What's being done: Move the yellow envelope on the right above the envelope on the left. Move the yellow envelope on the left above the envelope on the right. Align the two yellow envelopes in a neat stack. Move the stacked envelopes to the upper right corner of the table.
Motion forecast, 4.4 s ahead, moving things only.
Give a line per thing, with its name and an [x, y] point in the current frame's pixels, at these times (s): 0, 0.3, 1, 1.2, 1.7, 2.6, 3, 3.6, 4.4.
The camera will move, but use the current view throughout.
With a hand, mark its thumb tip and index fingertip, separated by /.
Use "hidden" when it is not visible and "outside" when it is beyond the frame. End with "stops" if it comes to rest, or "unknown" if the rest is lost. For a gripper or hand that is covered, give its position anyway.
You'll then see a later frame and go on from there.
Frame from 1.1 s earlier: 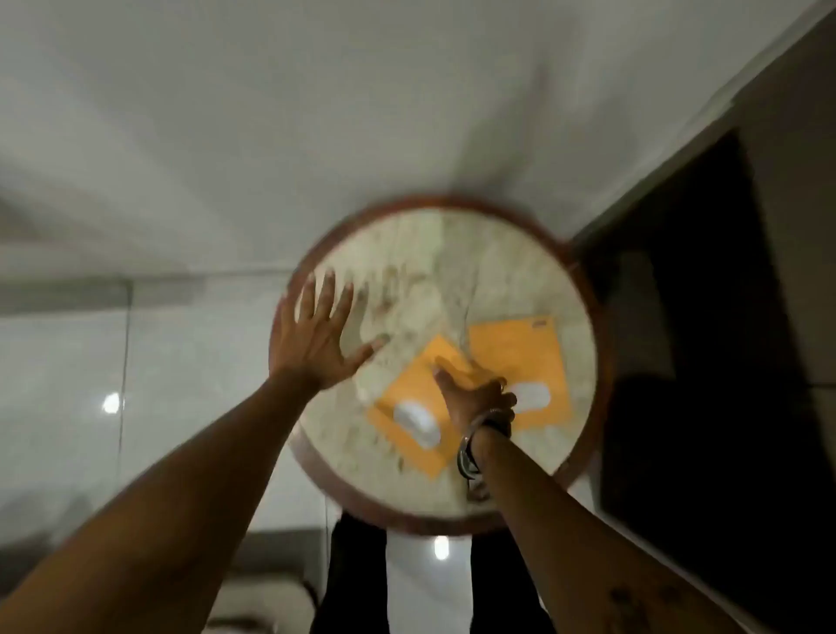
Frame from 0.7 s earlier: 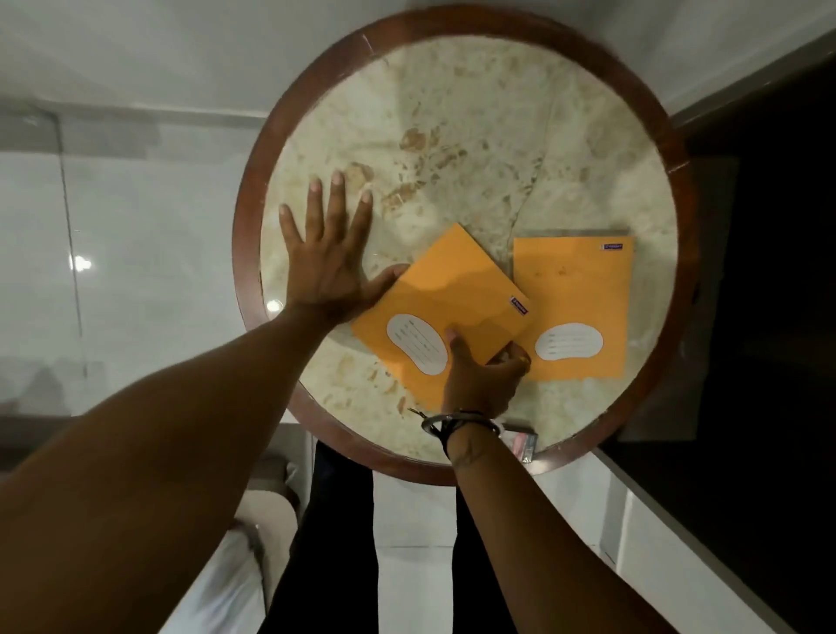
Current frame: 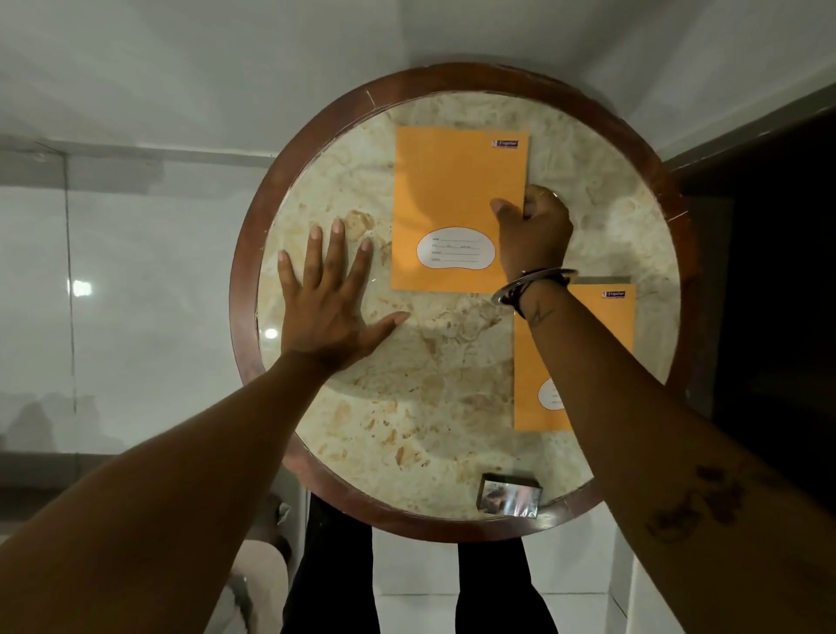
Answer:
yellow envelope with white label: [572, 357] [572, 357] [557, 363] [550, 362] [614, 348] [458, 208] [498, 221] [588, 221] [607, 225]
left hand: [401, 311]/[360, 236] [399, 312]/[359, 237] [399, 309]/[357, 237] [398, 308]/[357, 237] [399, 303]/[358, 232] [408, 165]/[377, 185] [457, 226]/[432, 202] [577, 224]/[528, 202] [413, 310]/[353, 248]
right hand: [497, 206]/[501, 206] [545, 272]/[586, 254] [566, 368]/[621, 379] [535, 367]/[610, 378] [646, 347]/[651, 338] [490, 191]/[518, 207] [526, 225]/[556, 206] [643, 219]/[636, 227] [493, 520]/[504, 459]

